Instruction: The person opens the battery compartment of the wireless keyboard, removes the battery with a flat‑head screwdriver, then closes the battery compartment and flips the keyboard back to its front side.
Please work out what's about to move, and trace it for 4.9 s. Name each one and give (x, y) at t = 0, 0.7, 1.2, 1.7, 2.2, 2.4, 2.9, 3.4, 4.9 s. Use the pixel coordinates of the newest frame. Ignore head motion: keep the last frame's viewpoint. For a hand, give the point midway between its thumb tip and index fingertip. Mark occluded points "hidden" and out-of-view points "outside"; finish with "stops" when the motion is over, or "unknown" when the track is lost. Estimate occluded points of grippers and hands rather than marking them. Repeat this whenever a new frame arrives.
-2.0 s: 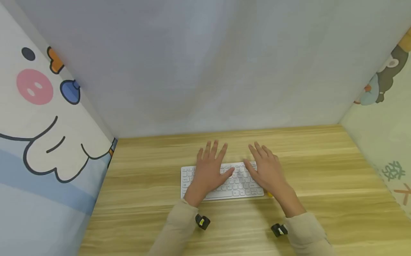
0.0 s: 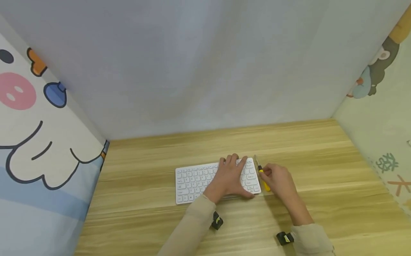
white wireless keyboard: (217, 181) (217, 174) (212, 169) (211, 163) (209, 160) (207, 159) (205, 155) (209, 156) (211, 155)
yellow-handled screwdriver: (263, 177) (265, 181) (262, 178) (261, 178) (260, 177) (260, 176) (260, 173) hidden (257, 183)
left hand: (245, 173) (247, 163) (241, 157) (235, 151) (225, 144) (218, 142) (207, 137) (208, 139) (195, 133)
right hand: (256, 170) (256, 169) (255, 170) (255, 170) (255, 170) (255, 169) (254, 163) (233, 163) (219, 175)

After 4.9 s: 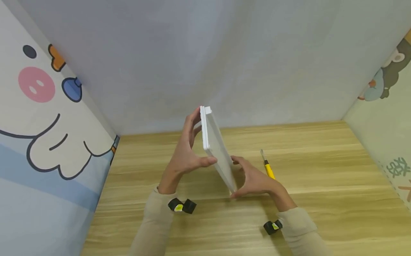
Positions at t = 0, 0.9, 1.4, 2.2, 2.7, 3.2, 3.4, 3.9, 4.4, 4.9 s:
white wireless keyboard: (219, 153) (213, 154) (210, 158) (206, 163) (206, 166) stops
left hand: (206, 130) (184, 141) (178, 150) (173, 162) (175, 166) (176, 169) (176, 169) (176, 170) (177, 167) (188, 158)
right hand: (226, 173) (240, 165) (241, 163) (236, 162) (235, 162) (235, 164) (235, 164) (235, 165) (235, 160) (228, 154)

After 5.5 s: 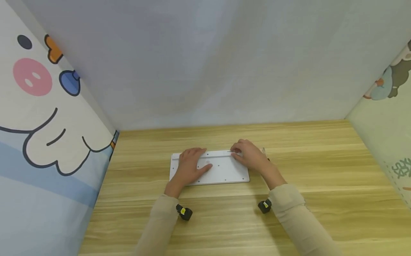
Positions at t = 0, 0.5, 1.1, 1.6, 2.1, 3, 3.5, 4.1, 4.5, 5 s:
white battery cover: (229, 152) (229, 152) (229, 152) (229, 152) (228, 151) (231, 147) (234, 142) stops
right hand: (228, 152) (228, 152) (227, 151) (227, 150) (227, 149) (231, 146) (234, 142) (234, 144) (235, 144) (248, 144)

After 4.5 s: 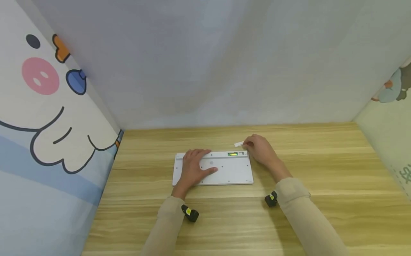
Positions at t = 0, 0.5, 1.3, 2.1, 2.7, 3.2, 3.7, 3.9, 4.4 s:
yellow-handled screwdriver: (276, 166) (276, 166) (276, 172) (274, 159) (263, 152) (256, 151) (254, 152) (251, 151) (245, 148)
right hand: (239, 145) (252, 145) (266, 161) (263, 156) (253, 150) (247, 152) (244, 154) (243, 153) (241, 151)

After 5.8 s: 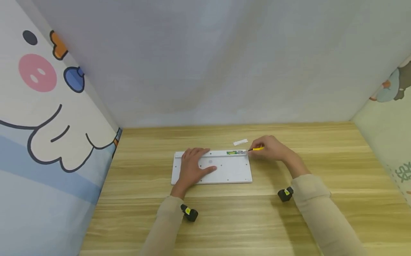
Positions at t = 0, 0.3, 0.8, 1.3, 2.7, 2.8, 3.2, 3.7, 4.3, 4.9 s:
yellow-handled screwdriver: (257, 149) (250, 147) (254, 150) (249, 153) (255, 152) (256, 153) (258, 154) (263, 154) (273, 158) (272, 164)
right hand: (245, 153) (243, 151) (244, 151) (246, 152) (245, 152) (246, 152) (247, 151) (255, 149) (268, 151) (266, 154)

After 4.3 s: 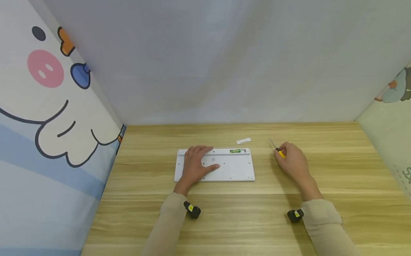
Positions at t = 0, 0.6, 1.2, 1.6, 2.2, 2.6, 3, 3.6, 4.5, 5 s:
yellow-handled screwdriver: (281, 153) (279, 159) (271, 168) stops
green battery: (236, 151) (236, 151) (236, 151) (236, 151) (236, 151) (235, 151) (235, 151) (244, 147) (259, 143) (263, 145)
right hand: (271, 150) (269, 153) (266, 145) (252, 144) (237, 149) (235, 150) (235, 150) (244, 144) (258, 142) (263, 143)

